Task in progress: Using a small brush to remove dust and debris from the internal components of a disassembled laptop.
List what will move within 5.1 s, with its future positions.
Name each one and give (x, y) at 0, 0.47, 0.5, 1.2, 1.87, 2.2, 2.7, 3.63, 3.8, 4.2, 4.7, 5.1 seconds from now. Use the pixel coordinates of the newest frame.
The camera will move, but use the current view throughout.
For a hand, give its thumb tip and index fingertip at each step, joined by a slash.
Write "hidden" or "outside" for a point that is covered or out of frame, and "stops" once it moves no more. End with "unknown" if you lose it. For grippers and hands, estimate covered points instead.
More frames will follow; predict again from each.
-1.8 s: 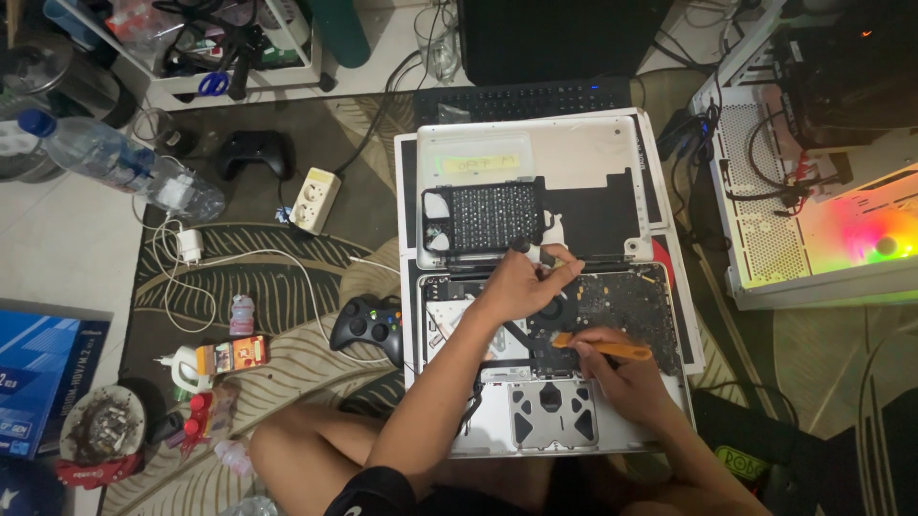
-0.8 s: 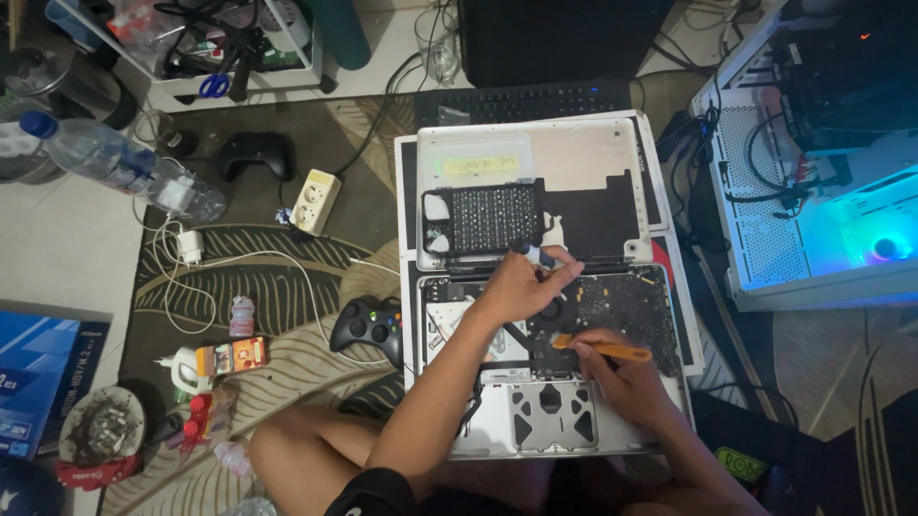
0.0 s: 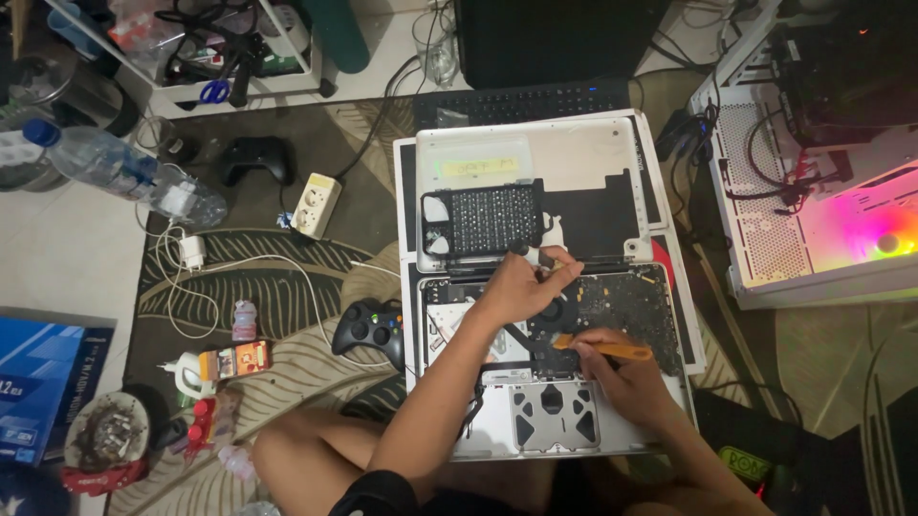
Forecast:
small orange-handled brush: (602, 345) (632, 341) (632, 342) (586, 371) (613, 330) (626, 323) (634, 302) (649, 305) (652, 301) (652, 306) stops
right hand: (582, 352)/(573, 349) (606, 347)/(597, 345) (609, 345)/(599, 339) (562, 382)/(558, 374) (582, 339)/(590, 339) (592, 329)/(603, 340) (606, 309)/(607, 310) (619, 300)/(620, 318) (625, 304)/(627, 321) (627, 300)/(625, 318) (629, 302)/(618, 314) (626, 301)/(617, 313)

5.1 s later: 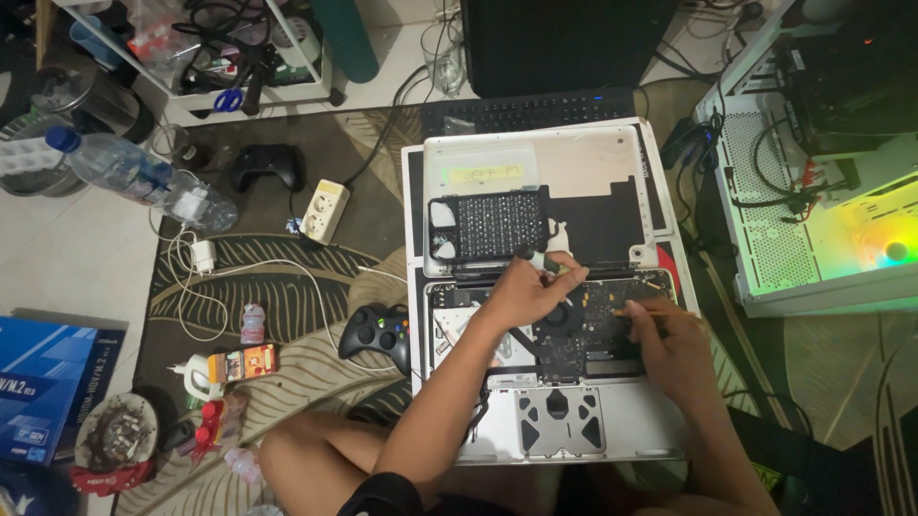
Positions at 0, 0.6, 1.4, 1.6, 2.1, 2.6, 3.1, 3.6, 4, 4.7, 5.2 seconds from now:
right hand: (631, 306)/(623, 318) (630, 308)/(623, 323) (631, 304)/(625, 320) (632, 303)/(628, 328) (628, 304)/(626, 320) (634, 307)/(633, 327) (643, 307)/(637, 326) (640, 300)/(642, 321) (645, 300)/(638, 316) stops

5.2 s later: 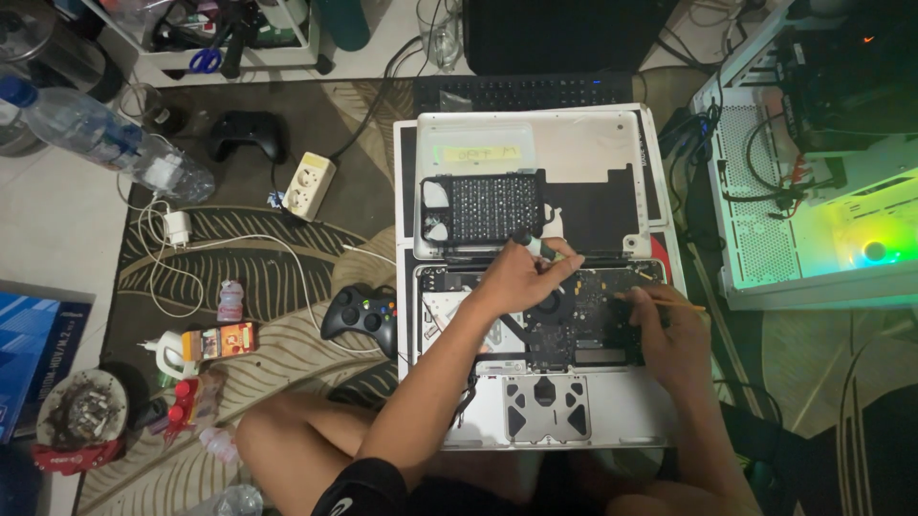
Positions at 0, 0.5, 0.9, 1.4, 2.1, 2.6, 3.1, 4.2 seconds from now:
small orange-handled brush: (660, 301) (661, 300) (647, 303) (632, 307) (635, 303) (660, 294) stops
right hand: (639, 293)/(625, 304) (632, 288)/(625, 302) (618, 292)/(612, 306) (603, 305)/(601, 310) (611, 297)/(606, 308) (634, 282)/(628, 285) (643, 279)/(630, 290) (643, 276)/(631, 283)

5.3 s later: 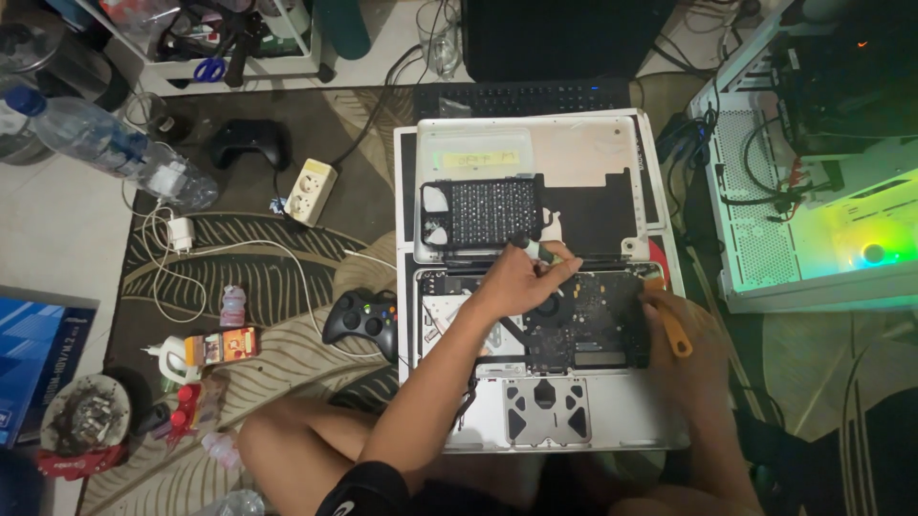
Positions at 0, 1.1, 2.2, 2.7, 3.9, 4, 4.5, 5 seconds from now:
small orange-handled brush: (667, 318) (675, 316) (666, 319) (672, 316) (694, 312) stops
right hand: (646, 309)/(642, 301) (656, 312)/(653, 300) (644, 312)/(645, 298) (655, 312)/(655, 300) (673, 302)/(660, 313) (667, 299)/(658, 307) (661, 302)/(652, 307) (673, 297)/(661, 314)

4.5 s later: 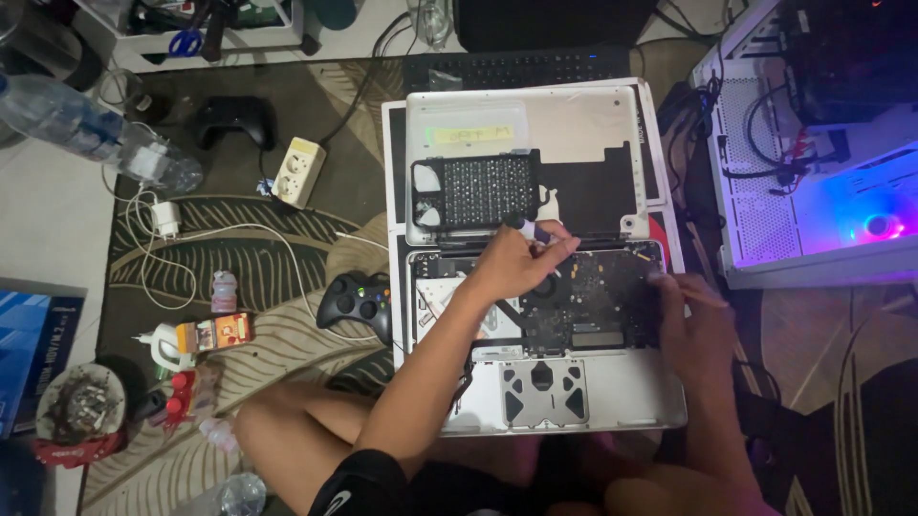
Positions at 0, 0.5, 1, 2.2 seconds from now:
small orange-handled brush: (687, 291) (692, 292) (690, 297) (694, 338)
right hand: (664, 282)/(654, 287) (676, 277)/(664, 294) (663, 280)/(655, 310) (666, 323)/(654, 331)

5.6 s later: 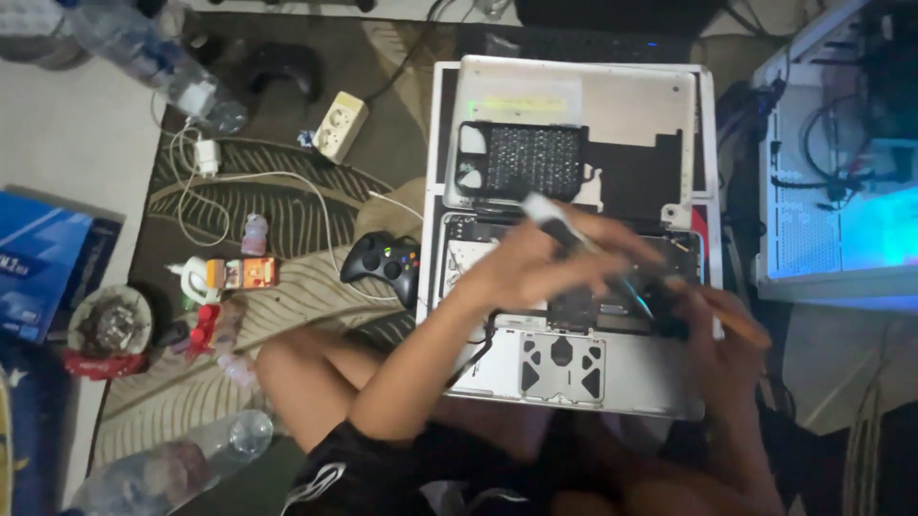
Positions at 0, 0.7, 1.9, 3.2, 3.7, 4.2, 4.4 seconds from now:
small orange-handled brush: (721, 314) (674, 281) stops
white and gray screwdriver: (581, 247) (522, 212) (549, 227) stops
left hand: (611, 269)/(647, 263) (564, 223)/(571, 220) (573, 251)/(579, 242) stops
right hand: (694, 304)/(686, 300) (648, 271)/(640, 277) (659, 271)/(642, 291) (658, 276)/(643, 298) (660, 274)/(644, 298) (664, 270)/(646, 295) (664, 269)/(644, 291)

